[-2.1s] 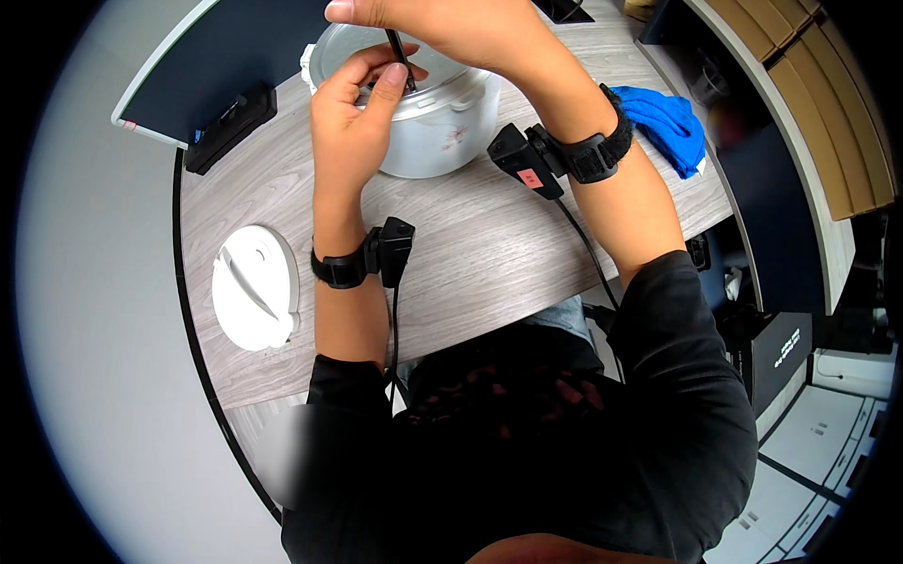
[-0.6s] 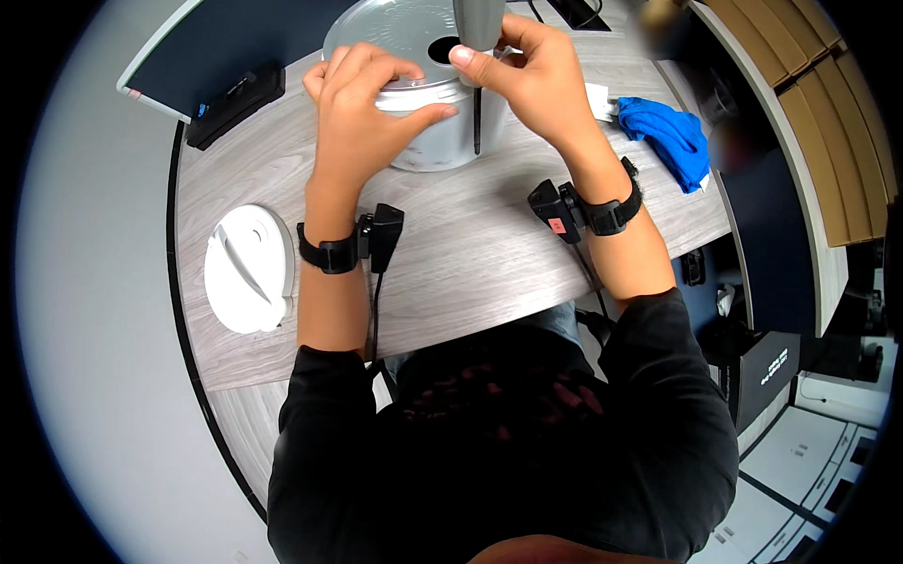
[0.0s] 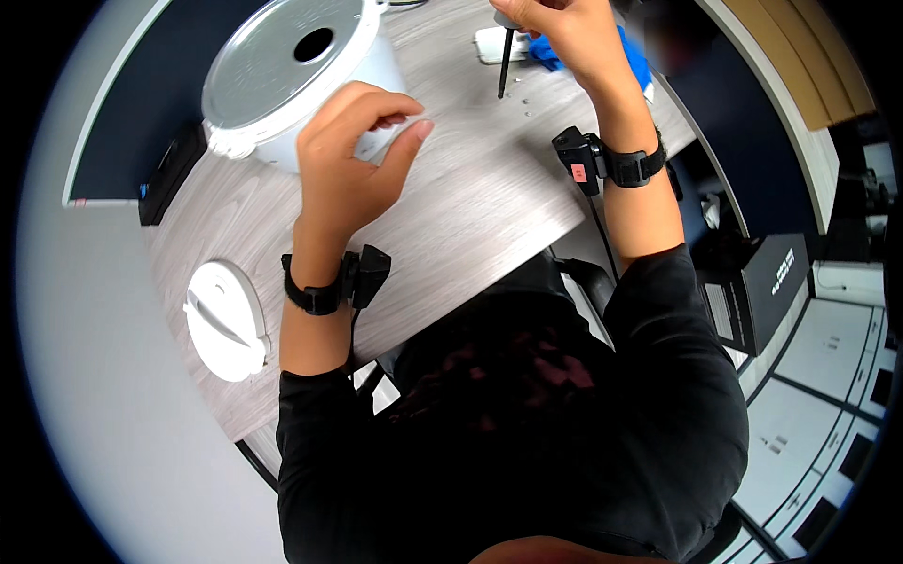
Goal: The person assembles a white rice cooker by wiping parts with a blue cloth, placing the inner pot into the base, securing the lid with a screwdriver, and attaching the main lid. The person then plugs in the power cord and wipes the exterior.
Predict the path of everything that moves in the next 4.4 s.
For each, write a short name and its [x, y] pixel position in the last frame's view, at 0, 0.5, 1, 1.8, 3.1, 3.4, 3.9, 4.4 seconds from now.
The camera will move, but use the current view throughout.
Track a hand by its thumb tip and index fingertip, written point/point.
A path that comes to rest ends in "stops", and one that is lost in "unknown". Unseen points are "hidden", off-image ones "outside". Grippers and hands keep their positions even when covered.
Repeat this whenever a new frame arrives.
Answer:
gray screwdriver with black shaft: [509, 23] [569, 42] [542, 33] [258, 48] [258, 35] [267, 30] [259, 31] [251, 40]
small silver screw: hidden [517, 113] [459, 109] [303, 120] [304, 84] [312, 80] [300, 86] [283, 94]
left hand: [423, 125]/[413, 108] [515, 123]/[510, 107] [496, 115]/[498, 110] [305, 131]/[289, 101] [303, 91]/[287, 63] [302, 87]/[290, 61] [298, 64]/[289, 52] [294, 66]/[300, 51]
right hand: [487, 0]/[497, 1] [553, 32]/[564, 38] [522, 30]/[533, 32] [206, 2]/outside outside outside [181, 22]/outside [211, 27]/[223, 8]

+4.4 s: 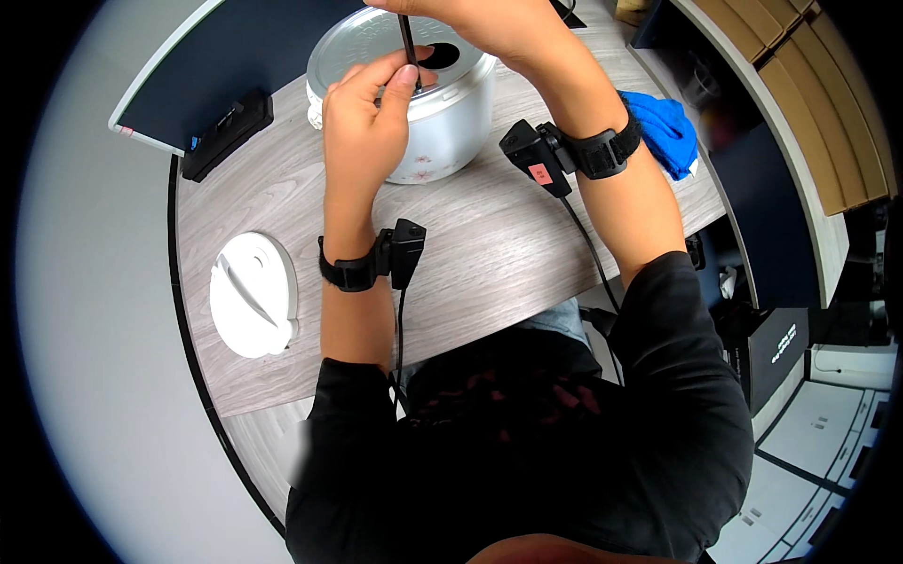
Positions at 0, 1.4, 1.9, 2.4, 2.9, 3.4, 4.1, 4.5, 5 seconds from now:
gray screwdriver with black shaft: [405, 28] [404, 43] [410, 35] [401, 28] [394, 45] [424, 49] [484, 44] [571, 67] [631, 99]
left hand: [418, 67]/[424, 56] [419, 63]/[414, 47] [420, 64]/[419, 50] [409, 67]/[421, 61] [410, 69]/[418, 48] [355, 127]/[340, 68] [442, 144]/[413, 98] [487, 130]/[468, 95] [559, 156]/[560, 140]
right hand: outside [347, 6]/outside outside outside [354, 6]/outside [398, 41]/[401, 34] [462, 47]/[464, 38] [556, 52]/[562, 45] [617, 98]/[625, 97]

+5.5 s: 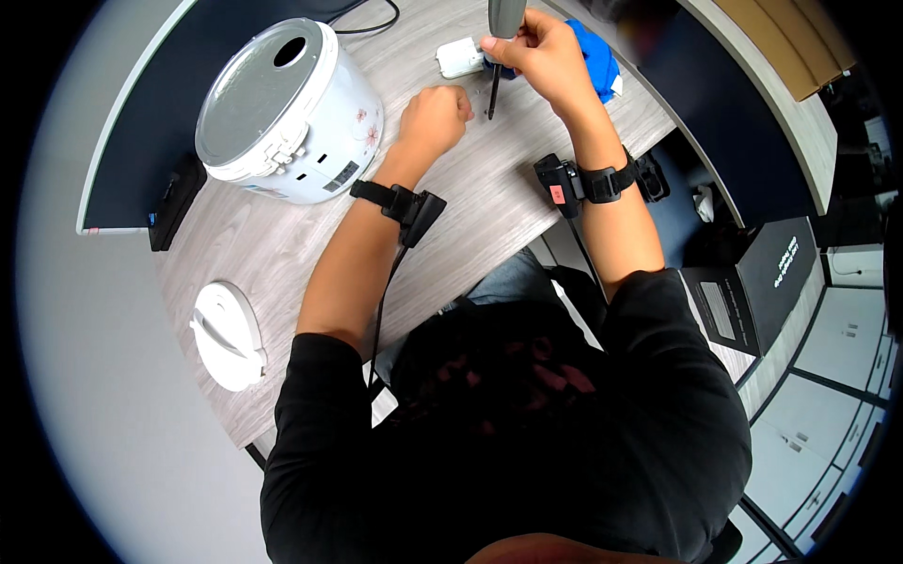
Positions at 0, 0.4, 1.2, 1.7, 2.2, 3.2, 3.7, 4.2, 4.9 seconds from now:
gray screwdriver with black shaft: [504, 31] [488, 34] [370, 50] [294, 84] [286, 93] [268, 113] [219, 104] [224, 89] [219, 99]
small silver screw: hidden [463, 111] [386, 167] [347, 161] [340, 169] [332, 168] [277, 129] [290, 108] [261, 135]
left hand: [470, 117]/[464, 109] [462, 118]/[455, 104] [375, 176]/[373, 168] [340, 172]/[327, 153] [339, 171]/[323, 153] [328, 171]/[311, 152] [278, 133]/[261, 110] [281, 116]/[266, 96] [266, 118]/[264, 100]
right hand: [472, 46]/[492, 40] [459, 48]/[476, 42] [349, 30]/[354, 25] [267, 67]/[273, 54] [259, 76]/[264, 60] [237, 97]/[236, 76] [167, 63]/[181, 54] [163, 61]/[185, 49] [165, 72]/[184, 52]

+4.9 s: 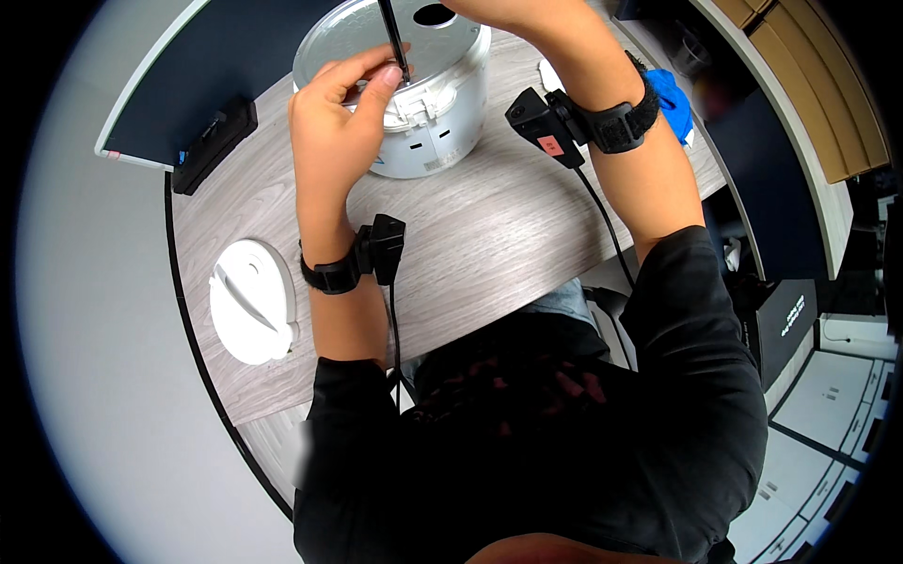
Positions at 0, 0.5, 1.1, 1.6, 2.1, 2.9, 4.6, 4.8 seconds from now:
gray screwdriver with black shaft: [389, 21] [394, 16] [396, 28] [393, 17] [398, 27] [438, 45] [640, 95] [624, 93]
left hand: [400, 68]/[397, 48] [411, 60]/[398, 47] [410, 55]/[411, 44] [401, 54]/[414, 44] [396, 67]/[408, 44] [391, 115]/[368, 86] [563, 133]/[558, 129] [534, 138]/[533, 135]
right hand: outside outside [331, 2]/outside outside outside [413, 54]/[427, 55] [627, 83]/[628, 88] [614, 79]/[614, 84]

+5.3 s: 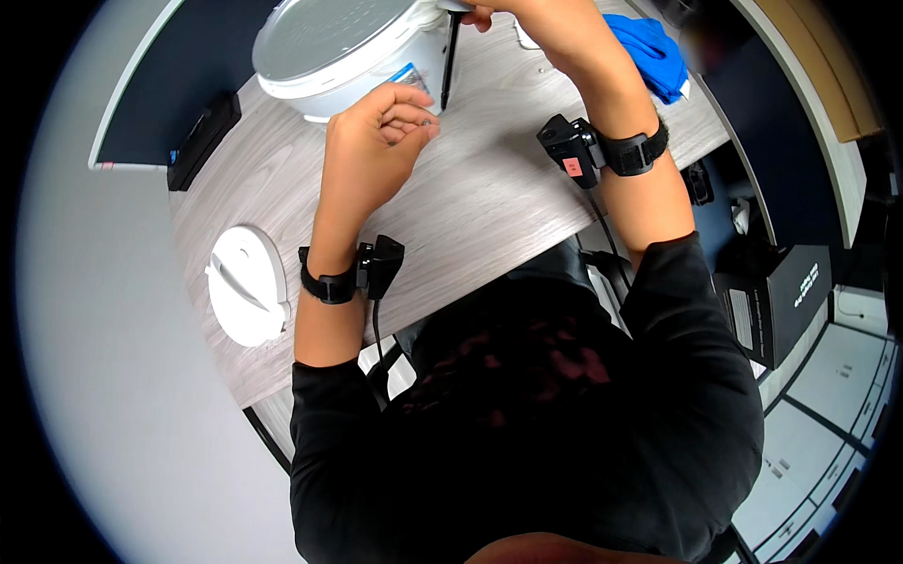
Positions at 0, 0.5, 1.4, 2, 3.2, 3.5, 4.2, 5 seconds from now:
gray screwdriver with black shaft: [454, 20] [378, 30] [318, 1] outside [308, 9] outside stops
small silver screw: [437, 118] [395, 121] [357, 42] [339, 48] stops
left hand: [429, 124]/[428, 105] [396, 126]/[391, 93] [357, 47]/[340, 18] [344, 44]/[340, 21] [351, 31]/[338, 23] [340, 28]/[354, 21] stops

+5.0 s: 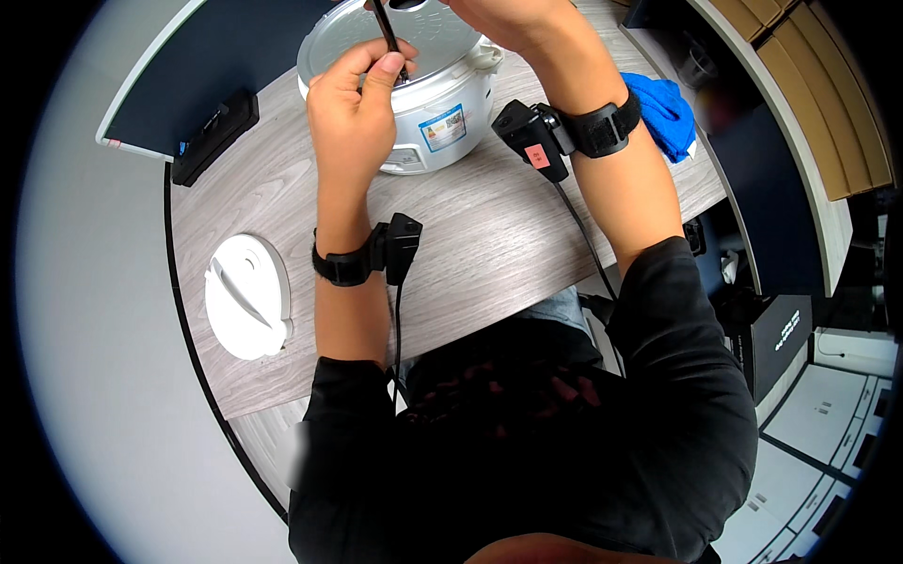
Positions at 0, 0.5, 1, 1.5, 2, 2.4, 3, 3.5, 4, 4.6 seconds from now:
white rice cooker: [409, 89] [409, 89] [409, 89] [389, 83] [403, 77] stops
gray screwdriver with black shaft: [382, 20] [387, 23] [393, 16] [458, 37] [489, 23] [564, 47] [622, 100] [608, 96] [523, 77] [458, 66]
small silver screw: hidden hidden hidden hidden hidden hidden [555, 120] [554, 134] [471, 149] [435, 135]
left hand: [395, 54]/[407, 53] [395, 54]/[413, 50] [402, 77]/[389, 34] [362, 121]/[349, 83] [438, 113]/[406, 82] [469, 110]/[447, 84] [552, 129]/[544, 111] [546, 133]/[546, 132] [469, 150]/[466, 131] [438, 137]/[437, 113]
right hand: outside outside outside [429, 70]/[429, 38] [464, 26]/[465, 14] [548, 37]/[549, 15] [620, 84]/[631, 70] [612, 71]/[622, 57] [545, 15]/outside outside

